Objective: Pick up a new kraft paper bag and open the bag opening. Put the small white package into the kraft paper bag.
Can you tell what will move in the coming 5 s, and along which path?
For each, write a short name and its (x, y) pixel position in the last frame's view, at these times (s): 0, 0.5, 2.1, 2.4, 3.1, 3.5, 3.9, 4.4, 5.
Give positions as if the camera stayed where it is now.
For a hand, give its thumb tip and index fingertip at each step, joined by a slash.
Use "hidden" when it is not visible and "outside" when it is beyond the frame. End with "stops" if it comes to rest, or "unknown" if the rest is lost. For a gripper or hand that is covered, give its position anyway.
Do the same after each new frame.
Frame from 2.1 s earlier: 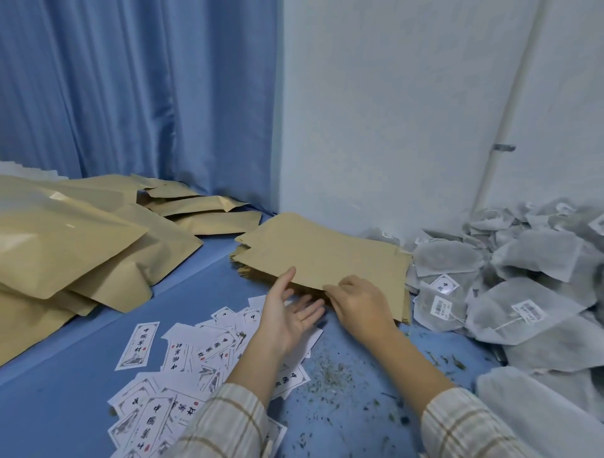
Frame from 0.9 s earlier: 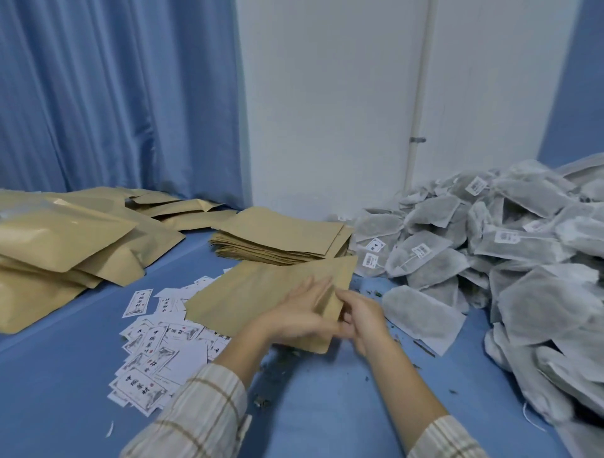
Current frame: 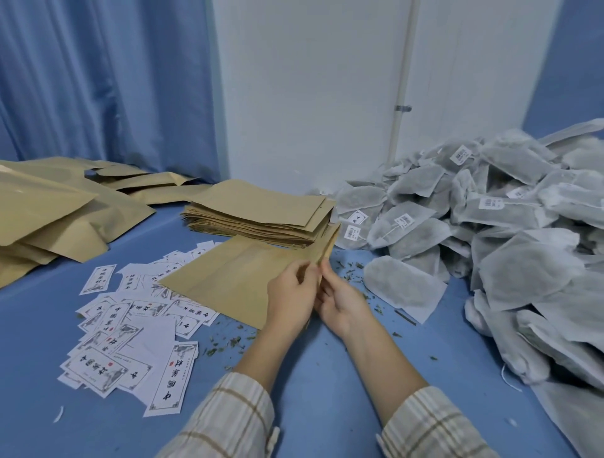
kraft paper bag with window: (245, 277) (242, 278) (244, 294) (235, 293) (251, 292) (291, 289) (285, 295) (334, 293) (339, 282)
small white sachet: (527, 269) (527, 269) (527, 269) (527, 269) (527, 269) (527, 269) (527, 269) (522, 251) hidden
left hand: (313, 262)/(317, 262) (312, 268)/(303, 281) (317, 265)/(321, 254) (303, 248)/(305, 245) (322, 254)/(322, 251) (355, 255)/(358, 252) (356, 255)/(357, 254) (408, 238)/(404, 236) (409, 243)/(407, 240)
right hand: (317, 260)/(307, 264) (322, 274)/(328, 293) (343, 286)/(347, 289) (316, 272)/(311, 271) (407, 287)/(408, 267) (371, 283)/(366, 290) (394, 284)/(393, 289) (495, 270)/(515, 244) (424, 269)/(421, 272)

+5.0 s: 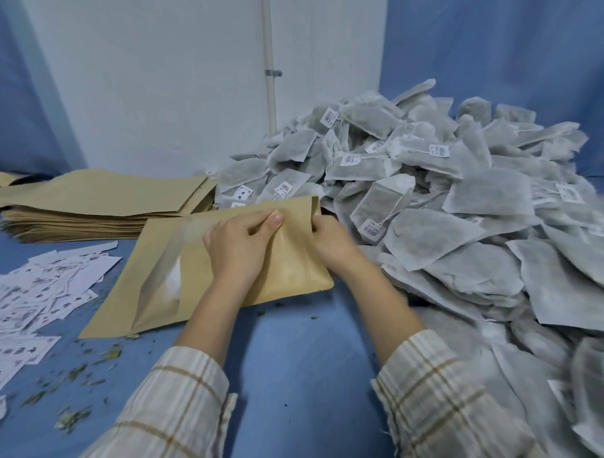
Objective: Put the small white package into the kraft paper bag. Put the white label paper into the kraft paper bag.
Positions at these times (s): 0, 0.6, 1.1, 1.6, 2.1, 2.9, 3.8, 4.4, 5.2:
kraft paper bag with window: (208, 266) (199, 276) (189, 278) (193, 270) (180, 280) (185, 270) (169, 281) (176, 251) outside
small white sachet: (361, 167) (356, 172) (322, 200) hidden hidden hidden hidden hidden hidden
small white sachet: hidden hidden hidden (332, 213) (322, 203) hidden hidden hidden hidden
small white sachet: hidden hidden hidden hidden hidden (339, 235) (301, 214) hidden hidden
left hand: (275, 209)/(275, 206) (269, 211)/(268, 208) (254, 207)/(253, 205) (258, 205)/(258, 202) (243, 205)/(245, 203) (250, 203)/(253, 200) (230, 203)/(231, 202) (253, 190)/(260, 193) outside
right hand: (298, 233)/(298, 237) (375, 202)/(377, 185) (339, 198)/(363, 182) (287, 252)/(287, 265) (327, 218)/(351, 198) (269, 242)/(260, 234) (305, 222)/(312, 209) (270, 229)/(268, 247) outside

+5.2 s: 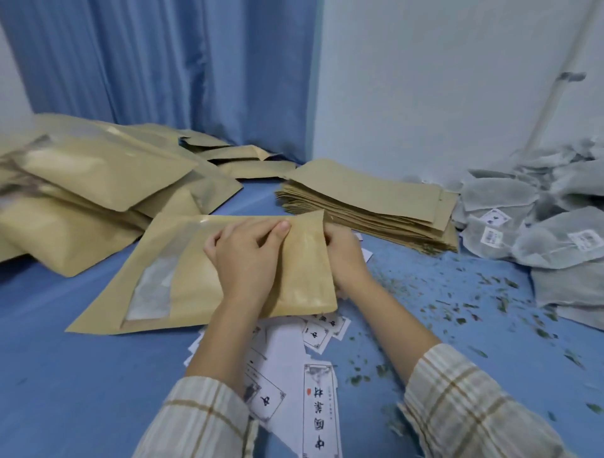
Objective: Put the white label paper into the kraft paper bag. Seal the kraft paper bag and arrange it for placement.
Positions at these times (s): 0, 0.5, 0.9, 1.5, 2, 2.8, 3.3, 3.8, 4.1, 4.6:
kraft paper bag with window: (208, 272) (209, 278) (224, 277) (282, 286) (350, 250) hidden hidden hidden hidden hidden
white label paper: hidden (353, 260) (365, 247) hidden hidden hidden hidden hidden hidden hidden
left hand: (279, 217)/(285, 219) (279, 218)/(284, 219) (285, 217)/(292, 220) (330, 221)/(338, 218) (403, 280)/(402, 199) (481, 6)/outside outside (509, 52)/(482, 86) (517, 54)/(492, 87) outside
right hand: (314, 233)/(306, 242) (347, 263)/(369, 242) (386, 237)/(386, 237) (339, 231)/(338, 247) (371, 209)/(367, 214) outside/(589, 74) outside outside outside outside

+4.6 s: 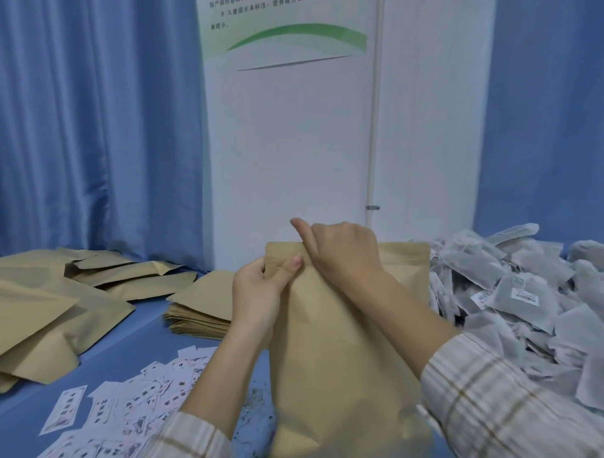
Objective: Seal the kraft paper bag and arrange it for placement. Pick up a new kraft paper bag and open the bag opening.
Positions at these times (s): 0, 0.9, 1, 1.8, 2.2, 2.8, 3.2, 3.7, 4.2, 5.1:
kraft paper bag with window: (347, 354) (348, 385) (351, 381) (325, 379) (317, 373) (219, 338) (7, 337) stops
kraft paper bag with window: (206, 293) (206, 293) (206, 293) (206, 293) (206, 293) (206, 293) (206, 293) (218, 300) (231, 306) (242, 340)
left hand: (298, 254)/(296, 268) (276, 254)/(288, 279) (278, 254)/(292, 272) (239, 256)/(248, 282) (295, 329)/(283, 324) (184, 325)/(191, 329) (85, 352)/(126, 326) (213, 328)/(223, 333) (240, 323)/(244, 333) (189, 355)/(235, 309)
right hand: (295, 226)/(325, 250) (281, 217)/(310, 253) (280, 221)/(303, 254) (349, 225)/(386, 259) (374, 229)/(377, 261) (301, 354)/(289, 340) (91, 310)/(98, 339) (226, 330)/(234, 308) (273, 339)/(268, 337) (336, 302)/(302, 303)

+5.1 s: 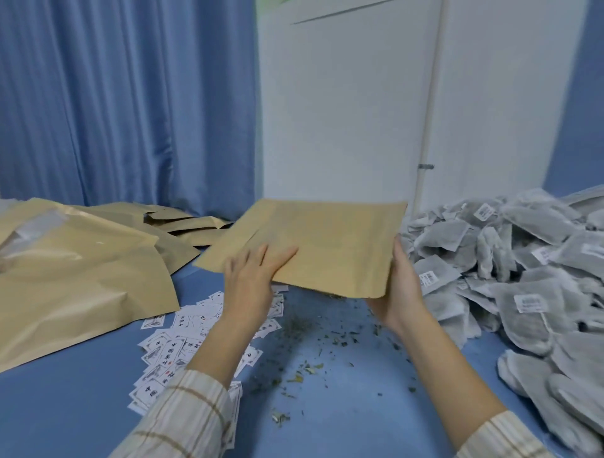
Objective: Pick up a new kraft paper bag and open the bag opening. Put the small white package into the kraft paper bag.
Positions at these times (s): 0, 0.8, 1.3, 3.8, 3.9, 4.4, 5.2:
kraft paper bag with window: (307, 246) (293, 335) (299, 333) (323, 322) (322, 319) (313, 318) (317, 328)
small white sachet: (455, 328) (455, 328) (455, 328) (455, 328) (455, 328) (455, 328) (439, 320)
left hand: (254, 272)/(294, 237) (376, 318)/(363, 310) (364, 321)/(361, 329) (383, 313)/(385, 288) (380, 309)/(380, 286) (365, 302)/(362, 281) (378, 300)/(375, 278)
right hand: (388, 234)/(355, 234) (359, 316)/(356, 319) (367, 321)/(358, 329) (388, 315)/(383, 316) (396, 317)/(389, 306) (473, 310)/(474, 296) (438, 316)/(459, 301)

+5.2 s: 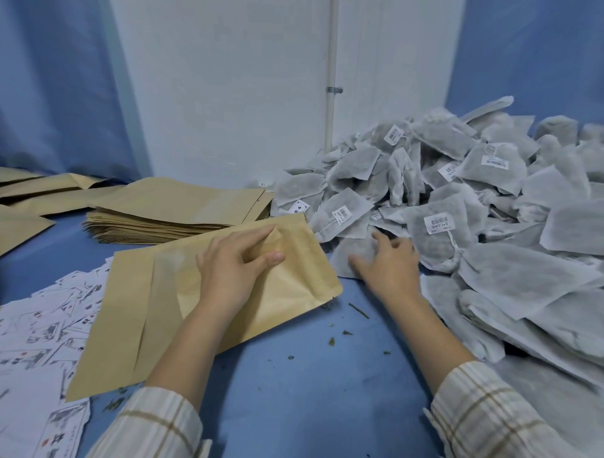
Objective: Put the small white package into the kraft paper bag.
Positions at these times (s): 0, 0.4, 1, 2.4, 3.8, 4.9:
kraft paper bag with window: (198, 297) (199, 297) (205, 295) (202, 279) (160, 281) (146, 289)
small white sachet: (355, 257) (359, 243) (332, 261) hidden hidden hidden
small white sachet: (338, 215) (338, 215) hidden (370, 222) hidden hidden
small white sachet: hidden hidden hidden hidden (298, 245) (273, 276)
left hand: (283, 247)/(277, 219) (277, 248)/(271, 222) (282, 254)/(278, 222) (277, 232)/(273, 204) (231, 249)/(239, 219) (222, 247)/(221, 217)
right hand: (353, 253)/(373, 233) (358, 244)/(376, 229) (342, 258)/(327, 241) (395, 225)/(393, 224) unknown

